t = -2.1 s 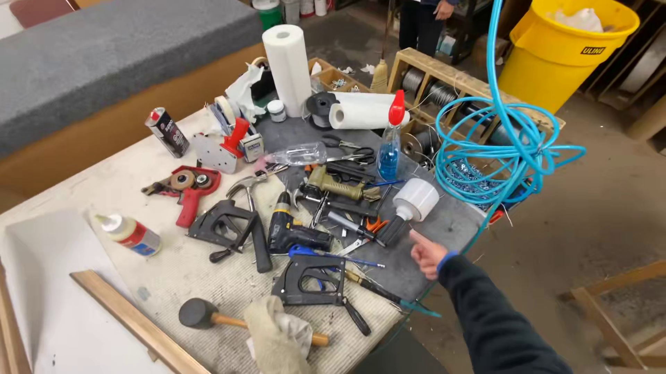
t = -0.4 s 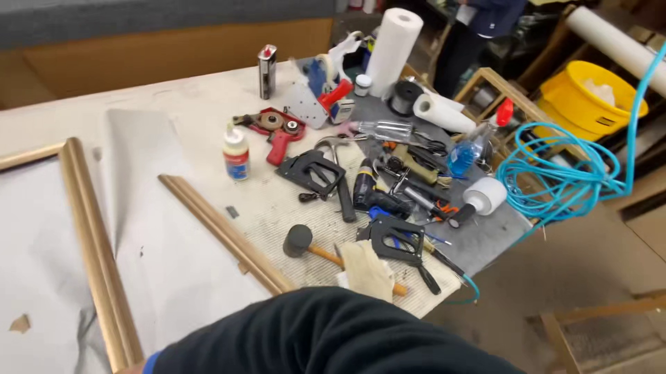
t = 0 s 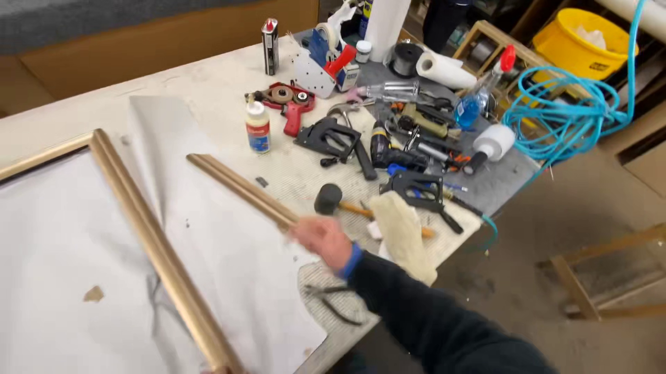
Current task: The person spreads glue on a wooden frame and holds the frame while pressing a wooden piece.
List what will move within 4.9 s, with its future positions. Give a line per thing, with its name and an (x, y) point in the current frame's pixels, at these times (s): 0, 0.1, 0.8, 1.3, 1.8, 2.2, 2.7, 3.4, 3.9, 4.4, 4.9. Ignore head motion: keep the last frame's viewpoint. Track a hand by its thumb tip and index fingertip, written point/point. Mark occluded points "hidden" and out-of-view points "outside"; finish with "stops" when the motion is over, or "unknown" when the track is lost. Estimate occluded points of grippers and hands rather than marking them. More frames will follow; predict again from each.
three-sided gold wooden frame: (158, 249) (166, 264) (173, 272) (147, 298) (134, 315) (137, 321) (135, 328) (136, 332) (143, 320) (135, 323) (181, 308)
left hand: (246, 359)/(226, 364) (246, 366)/(225, 372) (220, 346)/(214, 340) outside/(219, 355) outside/(246, 362) outside/(248, 361) outside outside/(239, 373) outside/(236, 369) outside/(237, 372) outside
right hand: (286, 254)/(282, 259) (289, 303)/(288, 307) (492, 346)/(448, 305) outside outside outside outside outside outside outside outside

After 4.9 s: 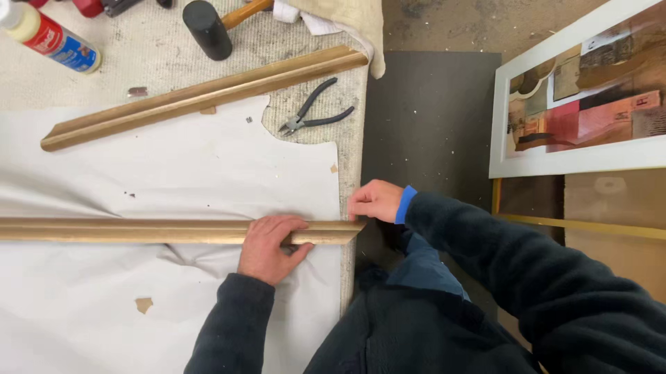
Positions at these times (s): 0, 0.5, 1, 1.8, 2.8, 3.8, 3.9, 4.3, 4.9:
three-sided gold wooden frame: (140, 232) (145, 235) (146, 233) (157, 224) (162, 224) (147, 229) (149, 229) (136, 229) (143, 229)
left hand: (308, 243)/(306, 225) (308, 247)/(294, 233) (305, 245)/(289, 234) (307, 242)/(294, 232) (309, 241)/(299, 226) (279, 235)/(269, 220) (285, 233)/(275, 219) (278, 238)/(266, 219) (291, 242)/(287, 228)
right hand: (349, 206)/(348, 216) (354, 205)/(353, 215) (354, 198)/(350, 208) (356, 207)/(352, 216) (358, 208)/(355, 216) (335, 244)/(333, 240) stops

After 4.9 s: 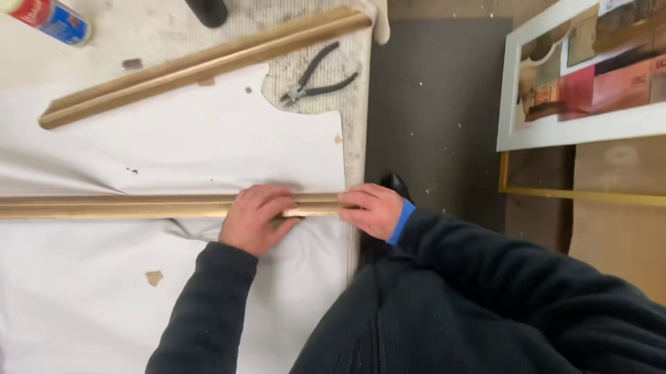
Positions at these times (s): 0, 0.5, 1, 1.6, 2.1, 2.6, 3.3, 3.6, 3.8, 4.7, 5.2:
three-sided gold wooden frame: (151, 207) (154, 206) (157, 205) (139, 223) (160, 218) (157, 224) (159, 225) (134, 226) (130, 227) (116, 220) (118, 217)
left hand: (299, 217)/(294, 203) (300, 218)/(309, 214) (306, 213)/(307, 208) (307, 235)/(307, 219) (329, 251)/(316, 249) (345, 211)/(328, 235) (339, 202)/(329, 220) (332, 201)/(323, 220) (327, 201)/(316, 218) (310, 207)/(300, 221) (317, 203)/(307, 215)
right hand: (342, 216)/(340, 212) (343, 219)/(343, 214) (346, 214)/(346, 212) (354, 205)/(350, 203) (318, 173)/(316, 169) (308, 205)/(303, 214) (317, 204)/(302, 209) (316, 204)/(302, 210) (316, 204)/(302, 210) (277, 168)/(286, 170) (277, 161)/(292, 173)

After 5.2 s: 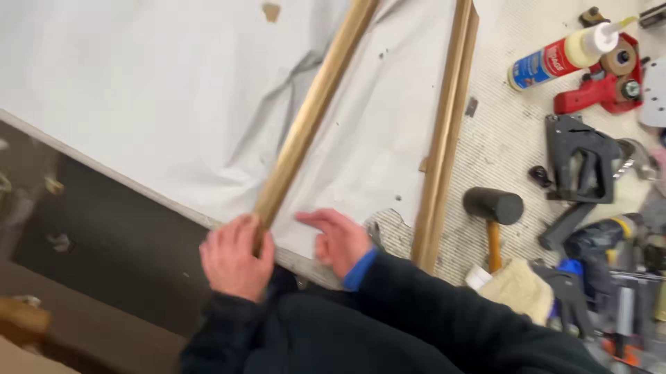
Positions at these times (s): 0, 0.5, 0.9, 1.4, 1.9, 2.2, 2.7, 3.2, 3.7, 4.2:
three-sided gold wooden frame: (333, 68) (342, 68) (351, 60) (349, 68) (338, 78) (345, 70) (337, 73) (342, 67) (361, 56) (365, 48)
left hand: (264, 231)/(256, 218) (264, 237)/(255, 224) (264, 234)/(252, 219) (264, 235)/(255, 222) (266, 232)/(257, 220) (268, 234)/(259, 223) (268, 240)/(259, 224) (283, 215)/(270, 194) (279, 208)/(271, 191) (276, 203)/(270, 190)
right hand: (320, 213)/(305, 218) (523, 151)/(467, 130) (637, 193)/(579, 122) (568, 148)/(500, 131) (493, 137)/(456, 118) (303, 185)/(288, 163) (289, 179)/(293, 165) (291, 178)/(292, 164) (344, 172)/(353, 172) (393, 129)/(384, 127)

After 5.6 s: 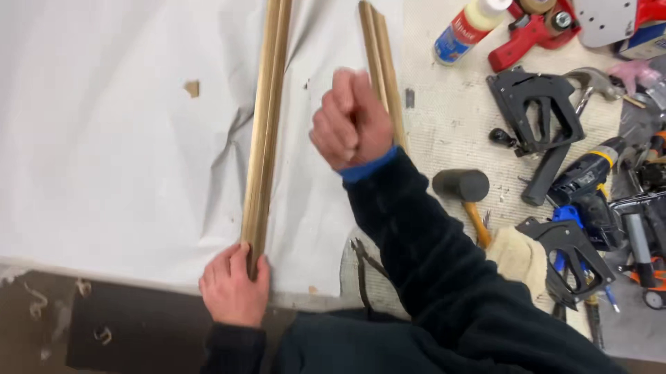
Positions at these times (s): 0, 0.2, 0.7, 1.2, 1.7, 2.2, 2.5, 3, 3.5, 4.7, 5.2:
three-sided gold wooden frame: (267, 104) (271, 97) (266, 107) (267, 110) (269, 107) (265, 103) (268, 112) (264, 114) (262, 124) (259, 136) (263, 131)
left hand: (260, 259)/(247, 249) (259, 260)/(247, 250) (262, 256)/(247, 248) (262, 259)/(248, 248) (263, 257)/(249, 243) (173, 283)/(207, 236) (259, 281)/(238, 266) (260, 296)/(242, 290) (253, 305)/(221, 300) (256, 307)/(226, 304) (245, 312)/(220, 308)
right hand: (339, 88)/(342, 126) (336, 292)/(319, 296) (265, 220)/(268, 216) (266, 231)/(231, 230) (262, 236)/(227, 224) (259, 230)/(221, 223) (269, 233)/(239, 230) (269, 234)/(240, 231) (264, 260)/(231, 264) (262, 260)/(240, 262) (263, 261)/(241, 261)

